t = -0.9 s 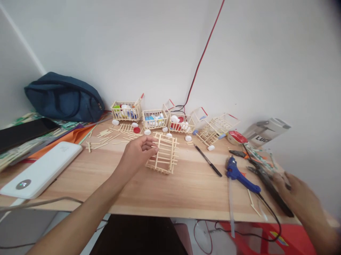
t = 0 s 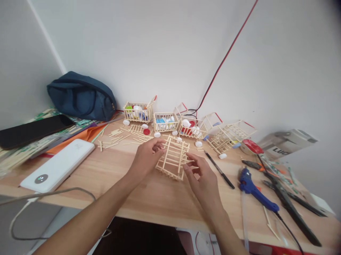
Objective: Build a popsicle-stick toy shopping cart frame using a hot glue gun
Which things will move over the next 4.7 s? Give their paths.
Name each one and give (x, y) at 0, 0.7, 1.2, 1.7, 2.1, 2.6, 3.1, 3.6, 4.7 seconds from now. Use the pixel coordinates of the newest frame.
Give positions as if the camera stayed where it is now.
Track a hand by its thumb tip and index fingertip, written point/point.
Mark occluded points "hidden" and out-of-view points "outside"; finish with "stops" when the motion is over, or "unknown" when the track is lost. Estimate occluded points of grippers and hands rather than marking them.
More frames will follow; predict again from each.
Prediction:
left hand: (165, 150)/(166, 143) (170, 156)/(163, 149) (170, 156)/(163, 149) (170, 154)/(163, 147) (170, 153)/(163, 145) (170, 151)/(163, 145) (165, 152)/(162, 148) stops
right hand: (186, 164)/(186, 155) (189, 167)/(190, 158) (189, 167)/(189, 157) (189, 164)/(188, 157) (188, 160)/(188, 157) (187, 162)/(187, 159) (187, 163)/(188, 162) (187, 162)/(187, 160) (185, 167)/(186, 160)

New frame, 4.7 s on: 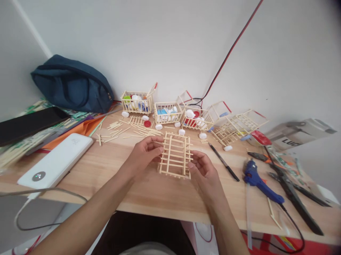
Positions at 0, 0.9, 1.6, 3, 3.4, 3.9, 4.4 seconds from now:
ladder-like stick panel: (176, 154) (176, 154) (175, 157) (171, 154) stops
rectangular stick basket frame: (176, 159) (175, 159) (174, 160) (170, 159) stops
left hand: (168, 149)/(164, 143) (167, 149)/(162, 142) (165, 146)/(162, 143) (165, 144)/(160, 138) (163, 144)/(160, 140) (162, 144)/(160, 139) (161, 144)/(160, 136)
right hand: (189, 162)/(190, 154) (192, 158)/(188, 156) (192, 146)/(189, 143) (186, 140)/(185, 141) (189, 145)/(190, 149) (186, 145)/(189, 151) (186, 146)/(189, 151)

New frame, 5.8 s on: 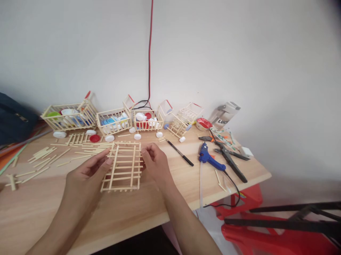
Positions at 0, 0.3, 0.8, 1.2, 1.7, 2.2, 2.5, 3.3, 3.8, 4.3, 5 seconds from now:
rectangular stick basket frame: (123, 169) (124, 172) (119, 175) (116, 177) (116, 177) (116, 176) (116, 174) (115, 177) (116, 177) (113, 180) (107, 181)
left hand: (113, 160)/(108, 151) (115, 160)/(110, 152) (107, 161)/(109, 152) (102, 164)/(109, 152) (102, 165)/(111, 152) (102, 167)/(110, 152) (105, 168)/(111, 151) (101, 174)/(108, 156) (115, 179)/(109, 156) (109, 177)/(107, 157) (95, 162)/(105, 153)
right hand: (142, 150)/(142, 155) (144, 150)/(144, 156) (139, 153)/(143, 158) (139, 152)/(142, 157) (139, 152)/(142, 157) (139, 152)/(142, 158) (139, 151)/(141, 158) (140, 152)/(144, 158) (140, 152)/(143, 158) (141, 150)/(145, 156) (142, 144)/(147, 149)

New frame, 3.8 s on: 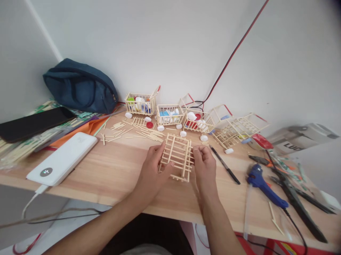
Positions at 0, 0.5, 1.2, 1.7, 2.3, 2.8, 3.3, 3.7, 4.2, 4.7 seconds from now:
ladder-like stick panel: (177, 157) (178, 155) (186, 151) (163, 146) (159, 147) (157, 148) (151, 150) (147, 151) (138, 160) (135, 169)
left hand: (170, 162)/(167, 141) (169, 158)/(167, 141) (164, 142)/(169, 138) (166, 142)/(164, 139) (165, 154)/(161, 144) (161, 155)/(159, 146) (154, 151)/(148, 149) (150, 152)/(146, 148) (140, 160)/(133, 158) (139, 171)/(128, 171)
right hand: (194, 147)/(194, 153) (197, 146)/(197, 152) (206, 140)/(206, 147) (182, 152)/(186, 153) (172, 160)/(173, 170) (169, 164)/(170, 175) (161, 162)/(162, 173) (156, 163)/(160, 178) (152, 165)/(155, 176) (147, 174)/(150, 183)

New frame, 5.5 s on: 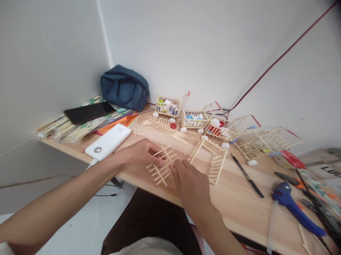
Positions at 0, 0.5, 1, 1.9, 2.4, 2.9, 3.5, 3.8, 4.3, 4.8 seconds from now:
ladder-like stick panel: (163, 164) (160, 165) (161, 164) (167, 163) (164, 165) (163, 163) (159, 153) (168, 147) (163, 147) hidden
single wooden stick: hidden hidden hidden hidden (172, 158) (172, 159) (188, 143) (212, 146) (272, 142) (217, 149)
left hand: (167, 166)/(162, 166) (168, 169)/(163, 169) (169, 168)/(163, 168) (172, 157)/(167, 165) (169, 158)/(165, 164) (163, 153)/(160, 160) (159, 143)/(159, 148) (163, 139)/(164, 142) (163, 137)/(164, 139) unknown
right hand: (173, 166)/(175, 172) (172, 168)/(170, 175) (171, 167)/(174, 181) (174, 166)/(176, 179) (173, 160)/(177, 173) (172, 156)/(172, 166) (196, 148)/(206, 161) (221, 150)/(219, 153) (286, 145)/(280, 142) (222, 152)/(218, 152)

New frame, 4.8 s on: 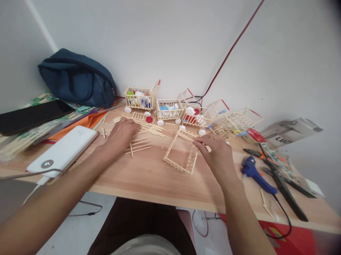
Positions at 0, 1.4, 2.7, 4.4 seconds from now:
single wooden stick: (191, 139) (184, 137) (191, 135) (188, 144)
right hand: (195, 141)/(192, 142) (194, 140)/(191, 139) (202, 141)/(198, 142) (282, 186)/(282, 175)

